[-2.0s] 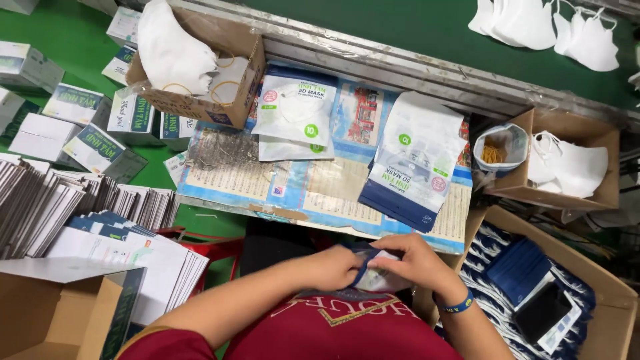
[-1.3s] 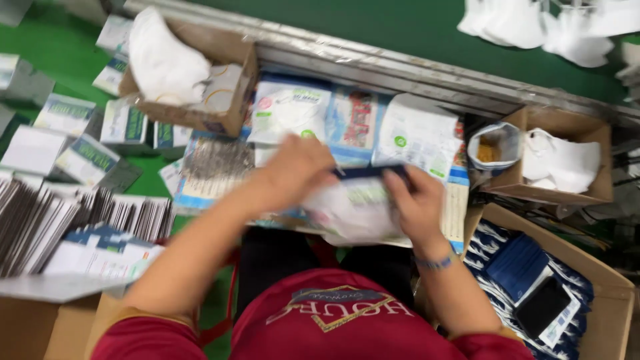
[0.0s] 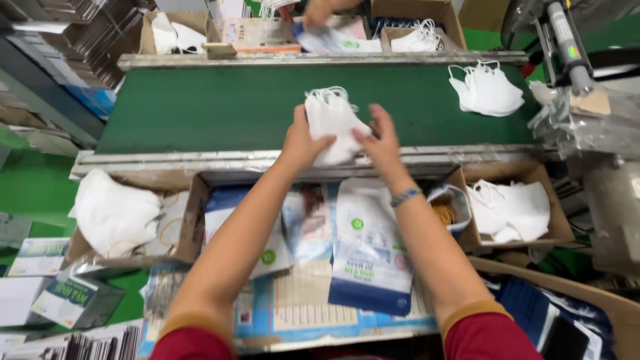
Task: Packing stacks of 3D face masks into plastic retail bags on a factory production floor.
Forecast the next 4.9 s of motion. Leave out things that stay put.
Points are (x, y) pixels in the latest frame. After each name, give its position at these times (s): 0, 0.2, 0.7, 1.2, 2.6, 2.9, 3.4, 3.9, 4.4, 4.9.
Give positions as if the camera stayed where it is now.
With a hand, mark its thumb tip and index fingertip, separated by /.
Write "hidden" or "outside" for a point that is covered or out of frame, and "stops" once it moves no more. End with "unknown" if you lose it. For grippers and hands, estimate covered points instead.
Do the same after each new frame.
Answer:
white and blue mask bag: (370, 246) (370, 246) (370, 246) (370, 246) (372, 243) (366, 268) (357, 282) outside outside outside
stack of white masks: (333, 126) (319, 228) (290, 336) outside (333, 343) (318, 324) (304, 313) hidden hidden hidden
left hand: (333, 139)/(307, 106) (311, 249)/(288, 180) (296, 327)/(285, 296) outside/(298, 349) (330, 311)/(344, 287) (326, 293)/(330, 277) (325, 308)/(334, 289) outside outside outside
right hand: (347, 140)/(356, 121) (327, 238)/(328, 205) (300, 329)/(306, 300) (352, 318)/(351, 304) (376, 282)/(365, 273) (345, 304)/(346, 279) (326, 328)/(324, 297) outside (360, 352)/(369, 341) (359, 347)/(359, 343)

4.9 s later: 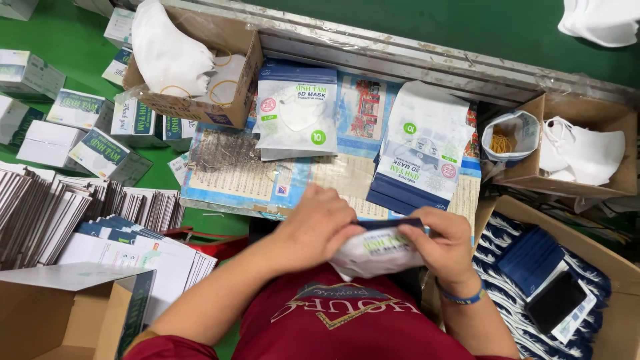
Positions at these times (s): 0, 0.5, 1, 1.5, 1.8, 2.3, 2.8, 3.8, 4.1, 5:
white and blue mask bag: (378, 247) (305, 97) (295, 94) stops
stack of white masks: (600, 22) (600, 22) (600, 22) (600, 22) outside outside outside (326, 216) (350, 208) (407, 250)
left hand: (358, 232)/(349, 226) (323, 139)/(313, 88) (315, 165)/(313, 123) (282, 172)/(272, 150) (282, 173)/(272, 155) (302, 123)/(299, 100) outside (320, 206)/(318, 179) (325, 212)/(326, 179) (396, 252)/(394, 239)
right hand: (404, 226)/(404, 224) (346, 101)/(363, 89) (344, 156)/(353, 133) (425, 157)/(432, 135) (506, 17)/(556, 2) (407, 16)/(423, 6) (408, 13)/outside (331, 204)/(330, 190) (336, 216)/(343, 190) (428, 185)/(432, 180)

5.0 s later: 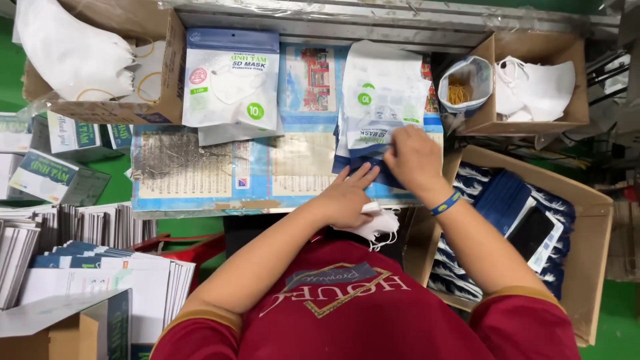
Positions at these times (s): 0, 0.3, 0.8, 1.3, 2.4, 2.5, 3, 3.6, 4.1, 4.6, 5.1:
white and blue mask bag: (382, 108) (380, 112) (377, 139) (343, 153) (347, 245) (349, 238) (332, 221) (228, 71) (237, 96) (257, 162) (234, 183)
stack of white masks: (372, 224) (367, 228) (319, 209) (265, 217) hidden hidden hidden hidden hidden hidden hidden
pile of filled mask bags: (234, 95) (234, 95) (234, 95) (234, 95) (234, 95) (234, 95) (234, 95) (234, 95) (239, 96) (257, 142) (232, 170)
left hand: (370, 222)/(366, 208) (369, 221)/(374, 207) (333, 178)/(345, 161) (310, 175)/(314, 164) (340, 257)/(347, 241) (334, 243)/(340, 226) (323, 212)/(315, 204) (222, 57)/(180, 16) (234, 105)/(197, 82) (255, 184)/(197, 119) (236, 207)/(219, 156)
right hand: (390, 149)/(393, 142) (380, 147)/(370, 134) (376, 162)/(369, 151) (321, 185)/(319, 150) (345, 241)/(341, 224) (348, 223)/(349, 213) (345, 200)/(342, 196) (261, 25)/(274, 28) (256, 82)/(257, 79) (285, 172)/(276, 122) (267, 194)/(261, 149)

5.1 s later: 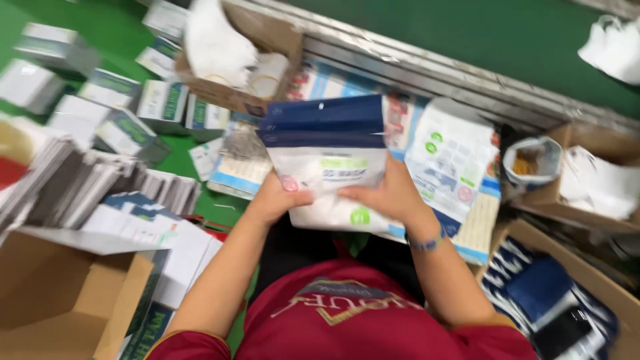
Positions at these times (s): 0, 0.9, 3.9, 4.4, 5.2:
white and blue mask bag: (330, 175) (90, 268) (107, 278) stops
pile of filled mask bags: (328, 165) (85, 271) (107, 278) stops
left hand: (312, 198)/(309, 153) (70, 270)/(78, 248) unknown
right hand: (343, 196)/(350, 157) (345, 246)/(330, 225) unknown

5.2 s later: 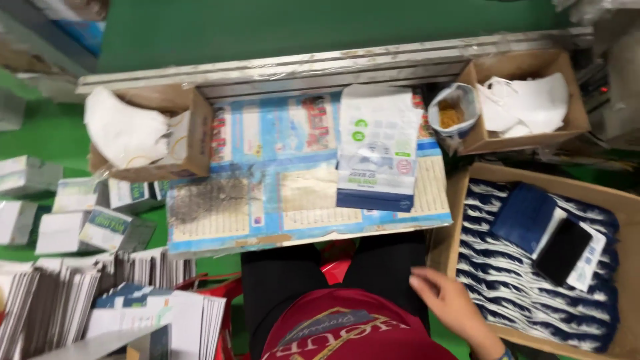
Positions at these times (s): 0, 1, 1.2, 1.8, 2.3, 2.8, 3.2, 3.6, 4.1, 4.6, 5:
stack of white masks: hidden outside outside outside outside outside (327, 36) (224, 192) (235, 229) (184, 227) (322, 233)
right hand: (412, 280)/(416, 271) (338, 201)/(336, 192) (326, 190)/(324, 180) (413, 8)/outside (394, 10)/outside (413, 1)/outside (368, 75)/(349, 70) (289, 207)/(285, 170) (296, 219)/(284, 201) (342, 205)/(340, 198) (373, 202)/(375, 198)

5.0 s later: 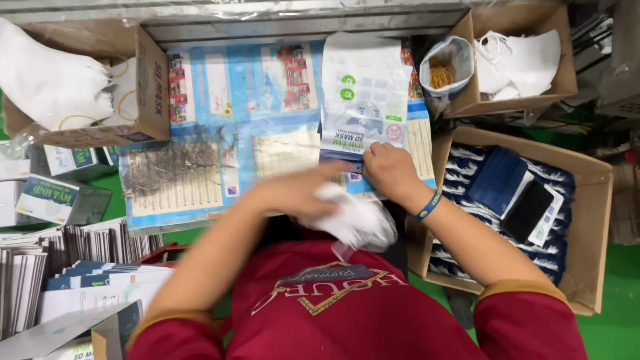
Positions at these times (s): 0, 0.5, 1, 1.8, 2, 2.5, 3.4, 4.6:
white and blue mask bag: (365, 110) (368, 121) (374, 143) (331, 184) (344, 249) (337, 227) (219, 91) (215, 102)
stack of white masks: (352, 218) (347, 221) (300, 211) hidden hidden hidden hidden hidden
left hand: (333, 206)/(339, 171) (340, 205)/(345, 193) (318, 170)/(322, 159) (322, 188)/(335, 180) (350, 252)/(356, 243) (326, 220)/(317, 198) (252, 105)/(231, 69) (301, 163)/(286, 132)
right hand: (369, 164)/(371, 160) (370, 151)/(356, 143) (341, 165)/(343, 141) (310, 235)/(297, 202) (337, 254)/(325, 204) (344, 213)/(343, 207) (385, 144)/(385, 127) (387, 123)/(406, 101)

